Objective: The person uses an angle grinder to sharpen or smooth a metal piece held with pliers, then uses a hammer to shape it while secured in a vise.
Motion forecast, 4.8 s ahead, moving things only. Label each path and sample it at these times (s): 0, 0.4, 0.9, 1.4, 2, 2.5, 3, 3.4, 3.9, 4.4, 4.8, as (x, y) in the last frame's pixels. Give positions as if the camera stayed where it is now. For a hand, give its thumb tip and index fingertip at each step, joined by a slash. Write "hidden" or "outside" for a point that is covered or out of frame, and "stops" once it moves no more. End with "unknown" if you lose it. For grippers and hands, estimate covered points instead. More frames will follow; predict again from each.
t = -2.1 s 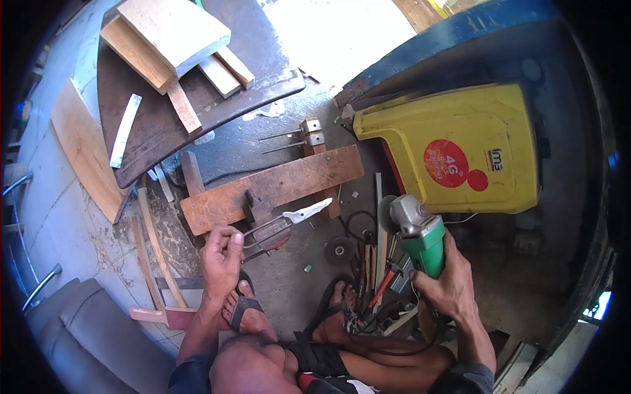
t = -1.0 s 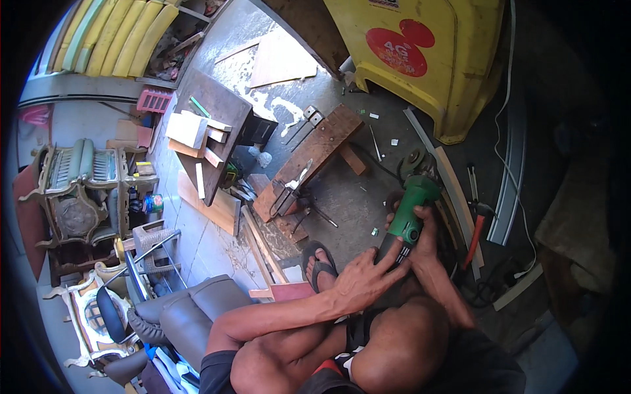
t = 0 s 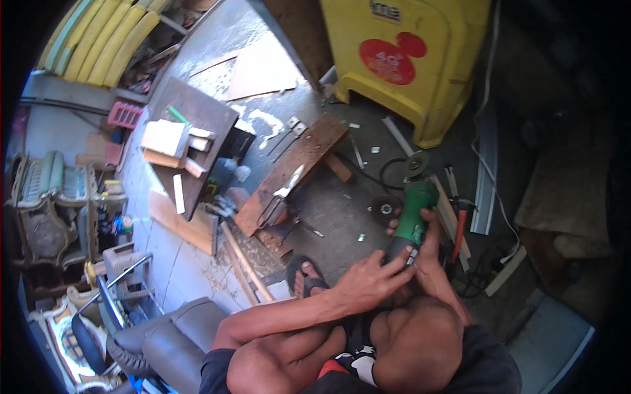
green angle grinder: (414, 215) (416, 221) (437, 222) (526, 157) (508, 161) (503, 162) (494, 156) (495, 156) (483, 175) stops
small gray-green grinding disc: (417, 164) (421, 165) (461, 181) (513, 127) hidden hidden hidden hidden hidden hidden hidden
left hand: (391, 285)/(410, 262) (408, 277)/(395, 251) (401, 287)/(398, 254) (362, 259)/(364, 245) (258, 232)/(258, 231) (300, 232)/(292, 236) (312, 220)/(312, 219) (306, 207)/(317, 202) (259, 230)/(270, 229) (265, 215)/(279, 229) (267, 212)/(280, 228)
right hand: (426, 210)/(405, 207) (427, 219)/(407, 205) (430, 226)/(428, 214) (508, 166)/(513, 163) (506, 168)/(510, 164) (505, 166)/(511, 160) (502, 167)/(506, 164) (512, 174)/(515, 170) (530, 160)/(539, 154) (381, 217)/(381, 206) (320, 206)/(313, 213)

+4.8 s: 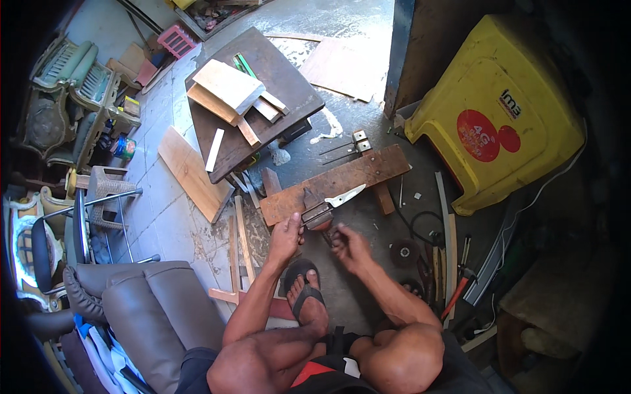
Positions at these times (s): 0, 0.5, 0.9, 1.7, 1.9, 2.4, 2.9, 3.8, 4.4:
loop-handled metal shears: (330, 203) (321, 201) (284, 195) (341, 206) (375, 185) (370, 173) (369, 178) stops
orange-handled claw hammer: (457, 294) (457, 294) (457, 294) (457, 294) (457, 294) (456, 289) (436, 251) (377, 189) (388, 188)
left hand: (297, 212)/(301, 231) (286, 213)/(291, 235) (283, 229)/(273, 251) (327, 228)/(337, 226) (359, 199)/(358, 200) (368, 198)/(357, 195) (368, 200)/(367, 209) (359, 193)/(362, 204) (363, 195)/(367, 207)
right hand: (342, 224)/(331, 228) (325, 253)/(325, 240) (341, 235)/(349, 213) (339, 237)/(342, 219) (411, 242)/(421, 229) (450, 295)/(460, 291) (432, 252)/(437, 234) (383, 196)/(386, 187) (386, 201)/(390, 191)

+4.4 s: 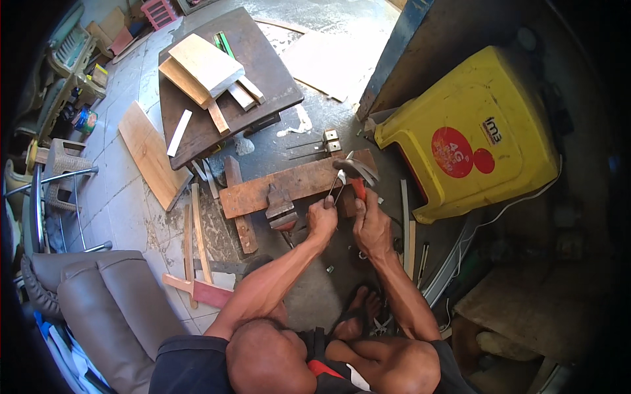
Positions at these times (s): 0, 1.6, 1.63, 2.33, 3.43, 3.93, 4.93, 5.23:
loop-handled metal shears: (338, 181) (286, 202) stops
orange-handled claw hammer: (360, 193) (372, 222) (373, 223) (328, 227) (308, 220) (302, 222) (307, 224) (307, 223)
left hand: (329, 196)/(331, 208) (258, 229)/(265, 230) (259, 229)/(263, 227) (272, 235)/(273, 245) (274, 232)/(277, 246) (276, 233)/(276, 248) (274, 232)/(264, 226) (281, 225)/(266, 215)
right hand: (354, 205)/(360, 196) (371, 226)/(371, 223) (371, 226)/(371, 223) (330, 237)/(334, 221) (316, 235)/(320, 221) (309, 236)/(315, 224) stops

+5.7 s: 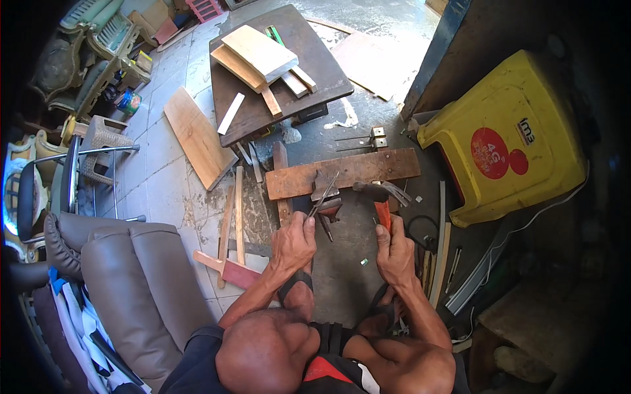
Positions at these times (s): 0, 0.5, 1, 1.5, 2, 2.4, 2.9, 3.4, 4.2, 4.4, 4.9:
green angle grinder: hidden hidden hidden hidden hidden hidden (502, 281) (497, 282) (380, 259) (373, 268) (363, 269)
loop-handled metal shears: (323, 196) (318, 194) (318, 193) (306, 194) (322, 189) (312, 188) (342, 175) (357, 159) (364, 160) stops
orange-handled claw hammer: (384, 218) (361, 221) (339, 224) (388, 236) (360, 284) (364, 283) (382, 296) stops
small gray-green grinding disc: hidden hidden hidden hidden hidden hidden hidden hidden (415, 221) (411, 222) (401, 224)
left hand: (311, 219)/(303, 223) (307, 215)/(304, 224) (306, 216)/(302, 224) (295, 206)/(303, 229) (303, 198)/(315, 224) (299, 197)/(310, 221) (333, 192)/(321, 189) (347, 170)/(339, 160) (399, 261)/(388, 216) (394, 270)/(386, 226) (386, 269)/(383, 230)
right hand: (379, 227)/(382, 216) (362, 233)/(365, 221) (339, 238)/(343, 221) (384, 247)/(387, 238) (357, 286)/(361, 287) (376, 280)/(378, 273) (489, 284)/(497, 291) (490, 277)/(495, 282) (446, 228)/(446, 218) (414, 204)/(422, 193) (403, 216)/(405, 208)

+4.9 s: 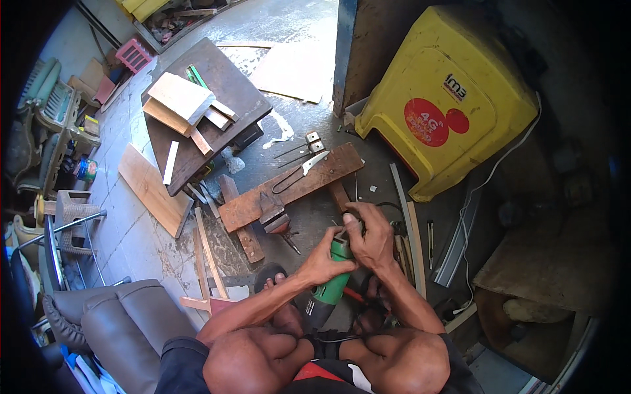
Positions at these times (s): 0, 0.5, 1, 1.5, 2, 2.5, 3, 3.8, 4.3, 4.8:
green angle grinder: (333, 274) (333, 289) (331, 283) (329, 288) (333, 283) (332, 286) (332, 284) (319, 282) stops
small gray-green grinding disc: (354, 222) (353, 238) (349, 246) (348, 248) (359, 245) (356, 243) (361, 245) (379, 221) (388, 211) (388, 211)
brown flap disc: (367, 246) (367, 246) (367, 246) (367, 246) (367, 246) (367, 246) (367, 246) (367, 246) (347, 244) (332, 241)
left hand: (356, 267)/(344, 230) (353, 278)/(342, 242) (353, 276)/(346, 248) (351, 272)/(340, 250) (352, 272)/(340, 250) (352, 271)/(340, 250) (350, 271)/(339, 251) (335, 266)/(318, 248) (323, 270)/(315, 250) (330, 269)/(320, 244)
right hand: (353, 213)/(355, 204) (349, 234)/(349, 225) (348, 261)/(351, 243) (364, 254)/(367, 225) (376, 257)/(378, 220) (373, 261)/(373, 224) (362, 256)/(379, 215) (377, 237)/(386, 220) (358, 234)/(361, 227) (340, 232)/(347, 225)

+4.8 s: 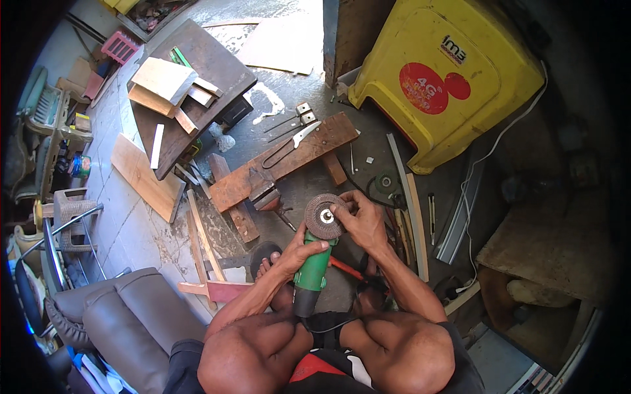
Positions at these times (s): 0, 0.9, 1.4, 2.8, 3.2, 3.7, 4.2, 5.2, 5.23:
green angle grinder: (313, 264) (309, 265) (307, 264) (326, 244) (328, 246) (331, 249) (337, 246) (349, 173) (349, 183)
brown flap disc: (326, 216) (321, 214) (320, 215) (337, 190) (344, 194) (353, 200) (361, 197) (403, 75) (396, 79)
left hand: (326, 245)/(315, 220) (321, 245)/(312, 217) (320, 245)/(311, 218) (334, 224)/(335, 196) (342, 229)/(340, 200) (351, 231)/(343, 203) (356, 225)/(348, 200) (385, 140)/(364, 98) (384, 147)/(362, 104)
right hand: (335, 207)/(342, 198) (345, 204)/(348, 198) (356, 207)/(357, 200) (346, 201)/(352, 197) (358, 208)/(362, 198) (368, 212)/(368, 205) (375, 205)/(375, 199) (381, 74)/(400, 51) (375, 81)/(393, 59)

